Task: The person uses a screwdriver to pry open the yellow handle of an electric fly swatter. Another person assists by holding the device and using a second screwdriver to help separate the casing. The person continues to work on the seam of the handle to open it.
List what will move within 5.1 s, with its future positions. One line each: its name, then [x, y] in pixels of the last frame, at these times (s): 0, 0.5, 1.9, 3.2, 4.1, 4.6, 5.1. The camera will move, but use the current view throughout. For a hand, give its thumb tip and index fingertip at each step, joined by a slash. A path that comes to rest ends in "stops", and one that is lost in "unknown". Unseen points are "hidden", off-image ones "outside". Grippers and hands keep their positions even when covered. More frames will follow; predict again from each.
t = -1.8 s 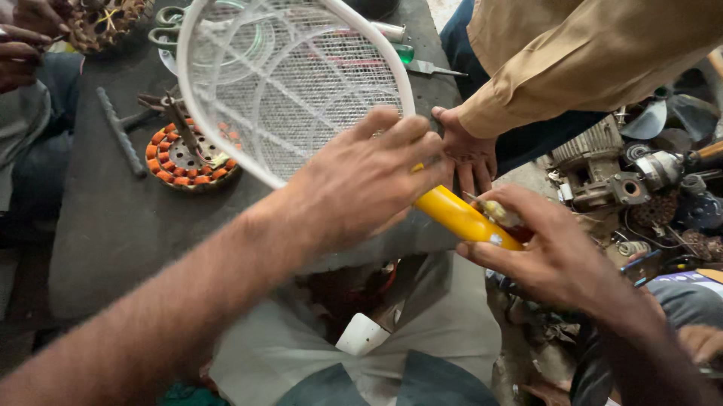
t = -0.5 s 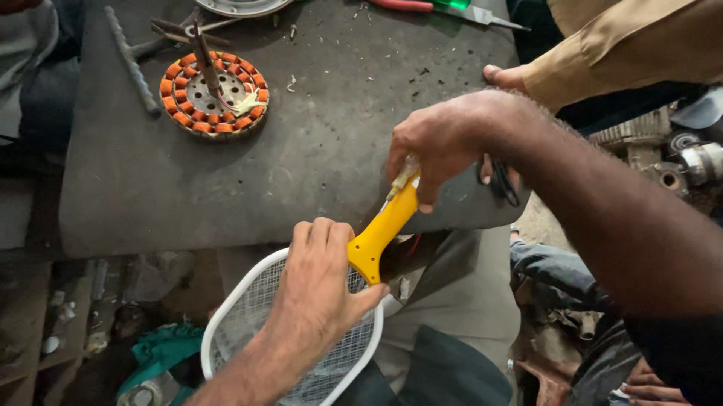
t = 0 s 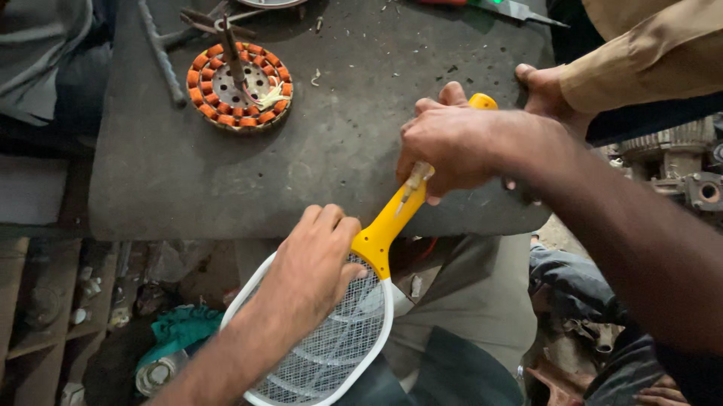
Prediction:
yellow and white electric fly swatter: [367, 257] [417, 323] [397, 245] [391, 257] [394, 251] stops
small clear-handled screwdriver: [413, 184] [412, 354] [460, 211] [429, 255] [434, 258] [459, 254] [452, 252]
left hand: [362, 279]/[358, 235] [352, 368]/[355, 341] [408, 267]/[375, 243] [405, 273]/[382, 256] [405, 263]/[373, 251] [407, 274]/[381, 259] [408, 272]/[382, 261]
right hand: [440, 208]/[411, 188] [402, 345]/[391, 343] [454, 223]/[443, 197] [439, 251]/[427, 258] [445, 264]/[436, 253] [464, 258]/[459, 246] [458, 252]/[446, 246]

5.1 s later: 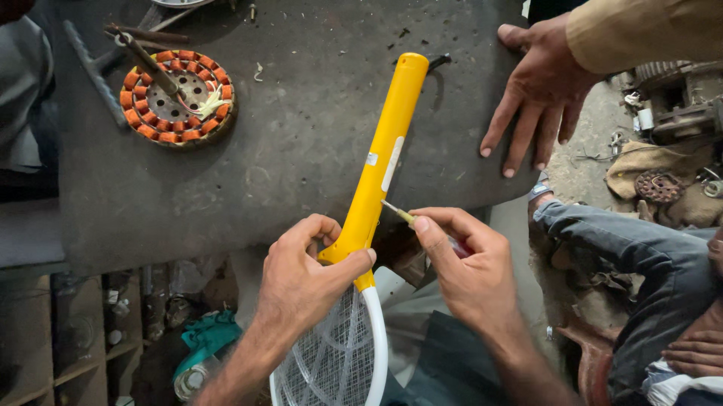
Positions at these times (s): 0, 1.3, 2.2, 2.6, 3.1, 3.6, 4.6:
small clear-handled screwdriver: [416, 223] [404, 245] [411, 211] [412, 212] [410, 224] [411, 218] [409, 233]
left hand: [367, 254]/[342, 244] [369, 247]/[340, 240] [375, 248]/[344, 239] [375, 250]/[349, 244] [378, 252]/[347, 244] [375, 239]/[353, 227] [388, 231]/[361, 214]
right hand: [420, 223]/[410, 216] [395, 244]/[398, 230] [422, 207]/[406, 209] [421, 209]/[405, 206] [395, 219]/[401, 210] [418, 221]/[408, 216] [396, 231]/[410, 237]

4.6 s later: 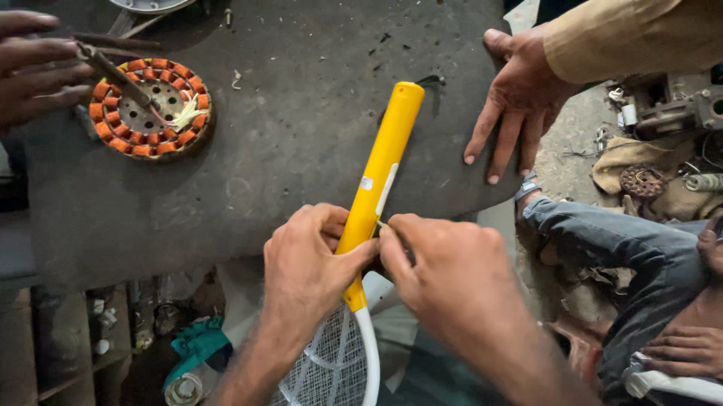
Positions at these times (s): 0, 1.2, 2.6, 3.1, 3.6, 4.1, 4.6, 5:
yellow and white electric fly swatter: [352, 248] [348, 251] [345, 239] [338, 240] stops
small clear-handled screwdriver: [400, 241] [448, 206] [391, 267] [390, 265] [402, 225] [387, 213] [375, 211] [373, 211]
left hand: [378, 239]/[351, 222] [371, 248]/[347, 222] [366, 247]/[323, 243] [353, 244]/[318, 238] [347, 255]/[325, 241] [352, 254]/[330, 247] [355, 255]/[339, 243] [355, 246]/[339, 223]
right hand: [386, 240]/[401, 245] [444, 210]/[444, 193] [352, 303]/[373, 270] [357, 291]/[372, 263] [399, 229]/[396, 212] [397, 211]/[382, 212] [385, 215]/[371, 215] [377, 218]/[369, 213]

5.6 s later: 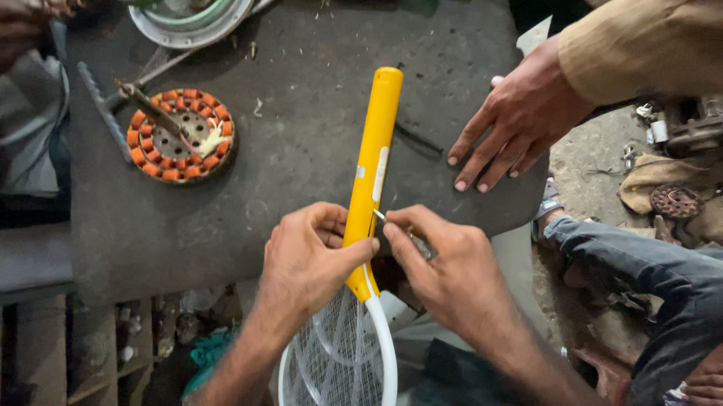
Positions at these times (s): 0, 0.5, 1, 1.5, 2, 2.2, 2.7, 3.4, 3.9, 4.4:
small clear-handled screwdriver: [404, 233] [401, 246] [422, 245] [412, 216] [408, 206] [401, 199] [405, 201] [411, 206] [399, 200] [392, 203]
right hand: [390, 236]/[392, 225] [387, 251]/[389, 229] [410, 253]/[407, 232] [424, 214]/[410, 216] [419, 204]/[408, 214] [408, 202]/[404, 204] [410, 196]/[405, 215] [399, 206]/[395, 202] [402, 199]/[398, 212] [397, 203]/[396, 213]

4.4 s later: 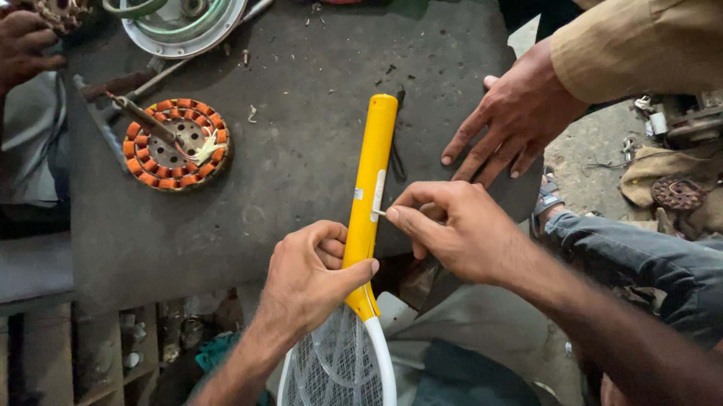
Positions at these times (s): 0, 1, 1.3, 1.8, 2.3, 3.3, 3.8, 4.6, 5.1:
yellow and white electric fly swatter: [357, 259] [357, 258] [356, 257] [358, 267] [350, 270] [364, 274] [362, 277] [362, 281] [359, 274]
small clear-handled screwdriver: [390, 215] [413, 233] [410, 238] [406, 239] [404, 241] [419, 253] [437, 246] [422, 240] [415, 239]
left hand: [371, 266]/[354, 245] [374, 262]/[353, 243] [370, 263]/[350, 245] [379, 271]/[343, 226] [377, 242]/[356, 227] [388, 246]/[380, 229] [383, 250]/[378, 235] [385, 251]/[374, 233] [381, 269]/[366, 232]
right hand: [394, 216]/[395, 224] [397, 231]/[394, 217] [397, 237]/[395, 227] [412, 248]/[397, 236] [413, 248]/[400, 236] [407, 257]/[403, 240] [441, 259]/[431, 239] [425, 249]/[413, 234] [422, 254]/[412, 236]

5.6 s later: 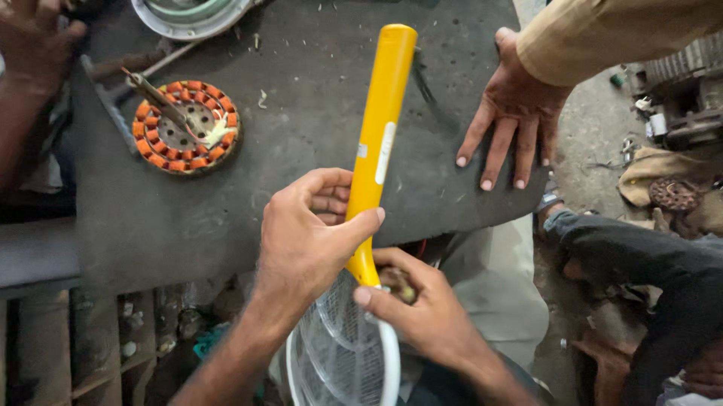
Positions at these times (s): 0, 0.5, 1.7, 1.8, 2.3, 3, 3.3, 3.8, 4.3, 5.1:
small clear-handled screwdriver: [395, 282] [410, 292] [424, 213] [423, 213] [417, 211] [395, 201] [391, 187] [392, 193] [388, 188] [392, 205]
left hand: [377, 212]/[357, 182] [371, 239]/[344, 236] [367, 248]/[342, 234] [367, 248]/[341, 234] [367, 252]/[341, 238] [374, 254]/[354, 243] [372, 255]/[354, 245] [374, 261]/[367, 232] [377, 196]/[371, 184] [374, 196]/[367, 183]
right hand: [363, 300]/[360, 271] [370, 299]/[368, 248] [410, 214]/[400, 192] [410, 216]/[399, 197] [405, 219]/[394, 194] [392, 215]/[396, 190] [402, 211]/[400, 183] [403, 214]/[401, 185] [404, 214]/[399, 181] [390, 242]/[380, 195]

